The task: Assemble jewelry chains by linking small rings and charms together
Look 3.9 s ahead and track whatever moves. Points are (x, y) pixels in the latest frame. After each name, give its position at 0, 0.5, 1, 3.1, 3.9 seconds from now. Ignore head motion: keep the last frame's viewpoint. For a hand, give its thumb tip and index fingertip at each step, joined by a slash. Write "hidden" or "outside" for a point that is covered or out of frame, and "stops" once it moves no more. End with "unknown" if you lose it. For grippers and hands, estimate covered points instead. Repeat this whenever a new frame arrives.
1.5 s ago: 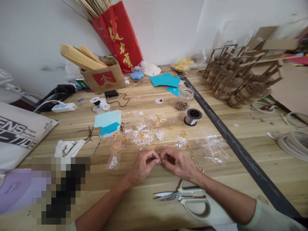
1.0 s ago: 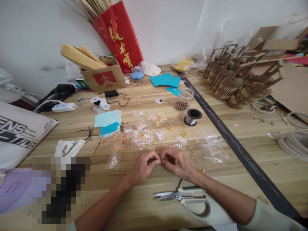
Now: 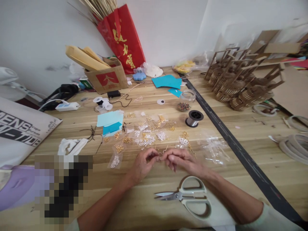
left hand: (160, 157)/(159, 160) (158, 154)/(156, 153) (154, 150)/(154, 148) (160, 184)/(163, 189) (170, 179)/(170, 185)
right hand: (168, 159)/(162, 161) (178, 140)/(171, 148) (174, 144)/(168, 145) (182, 144)/(181, 148) (174, 141)/(172, 143)

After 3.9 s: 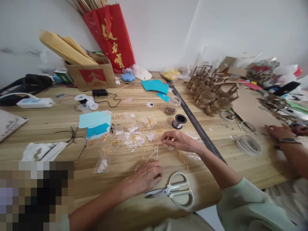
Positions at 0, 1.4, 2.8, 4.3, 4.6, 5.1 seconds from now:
white-handled scissors: (171, 190) (171, 192) (171, 175) (178, 171) (181, 170) (181, 173)
left hand: (160, 177)/(160, 182) (157, 162)/(157, 164) (157, 161)/(157, 163) (158, 159)/(158, 162) (165, 176)/(166, 179) (166, 182)/(162, 184)
right hand: (164, 142)/(162, 143) (187, 196)/(167, 188) (173, 181)/(164, 168) (181, 176)/(174, 165) (183, 175)/(178, 162) (189, 176)/(190, 180)

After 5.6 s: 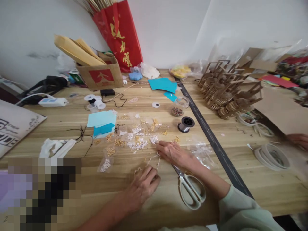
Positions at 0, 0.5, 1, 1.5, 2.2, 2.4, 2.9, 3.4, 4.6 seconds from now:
two-strand beaded chain with ring: (154, 161) (154, 163) (152, 165) (151, 164) (149, 163) (150, 163) (150, 165) (150, 167) (150, 169)
left hand: (157, 185)/(159, 184) (156, 193)/(159, 188) (152, 206)/(156, 200) (145, 211)/(148, 209) (125, 200)/(131, 199) (129, 202)/(135, 191) (122, 213)/(133, 195) (124, 214)/(133, 198) (149, 230)/(158, 208)
right hand: (161, 151)/(159, 152) (159, 149)/(159, 150) (159, 149)/(158, 151) (158, 147)/(157, 148) (158, 146)/(158, 147) (158, 146)/(158, 148) (158, 146)/(159, 148) (161, 144)/(161, 146) (163, 176)/(160, 173)

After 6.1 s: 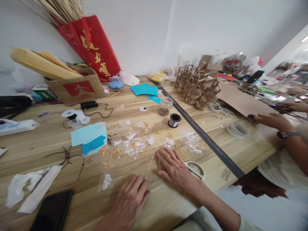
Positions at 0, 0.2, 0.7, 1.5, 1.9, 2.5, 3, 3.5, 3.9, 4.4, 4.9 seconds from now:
left hand: (146, 187)/(149, 188) (144, 186)/(148, 188) (143, 185)/(149, 185) (136, 194)/(140, 197) (140, 194)/(143, 199) (148, 187)/(156, 175) (157, 195)/(164, 177) (152, 183)/(156, 170) (152, 186)/(156, 184) (159, 201)/(161, 198) (158, 202)/(159, 200)
right hand: (159, 171)/(156, 155) (160, 181)/(156, 163) (165, 190)/(157, 185) (168, 194)/(162, 194) (169, 189)/(165, 191) (172, 198)/(164, 198) (170, 201)/(160, 197) (171, 205)/(167, 207) (178, 197)/(167, 194) (175, 185)/(161, 175) (174, 184)/(161, 177)

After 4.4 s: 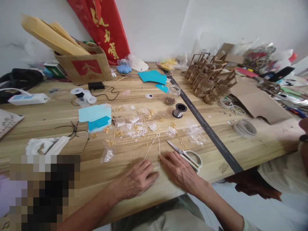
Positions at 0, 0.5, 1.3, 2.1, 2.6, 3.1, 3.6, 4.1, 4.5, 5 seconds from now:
left hand: (155, 178)/(157, 176) (153, 179)/(155, 177) (146, 167)/(144, 171) (139, 138)/(132, 149) (130, 134)/(132, 143) (127, 143)/(131, 145) (122, 145)/(122, 146) (132, 137)/(134, 137) stops
right hand: (171, 168)/(159, 158) (170, 167)/(158, 159) (166, 139)/(165, 149) (161, 121)/(161, 131) (162, 119)/(159, 125) (159, 123)/(158, 124) (159, 126)/(157, 127) stops

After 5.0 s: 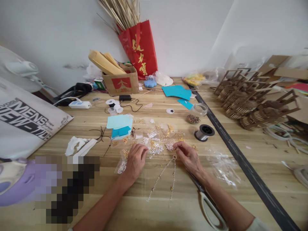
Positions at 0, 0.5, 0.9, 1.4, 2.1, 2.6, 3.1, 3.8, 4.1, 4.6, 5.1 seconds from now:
two-strand beaded chain with ring: (167, 176) (167, 176) (167, 176) (167, 176) (167, 176) (169, 179) (168, 180) stops
left hand: (147, 150)/(148, 153) (154, 154)/(153, 155) (161, 165)/(160, 165) (160, 165)/(160, 163) (163, 179)/(162, 175) (159, 211)/(160, 215) (156, 215)/(158, 219) (160, 217)/(159, 227) (161, 227)/outside (146, 204)/(149, 208) (147, 200)/(148, 204)
right hand: (176, 150)/(174, 149) (172, 154)/(169, 151) (163, 168)/(162, 164) (166, 165)/(163, 167) (167, 174)/(165, 176) (168, 201)/(168, 204) (168, 203)/(168, 207) (169, 204)/(170, 207) (170, 210)/(171, 216) (175, 207)/(176, 212) outside/(166, 226)

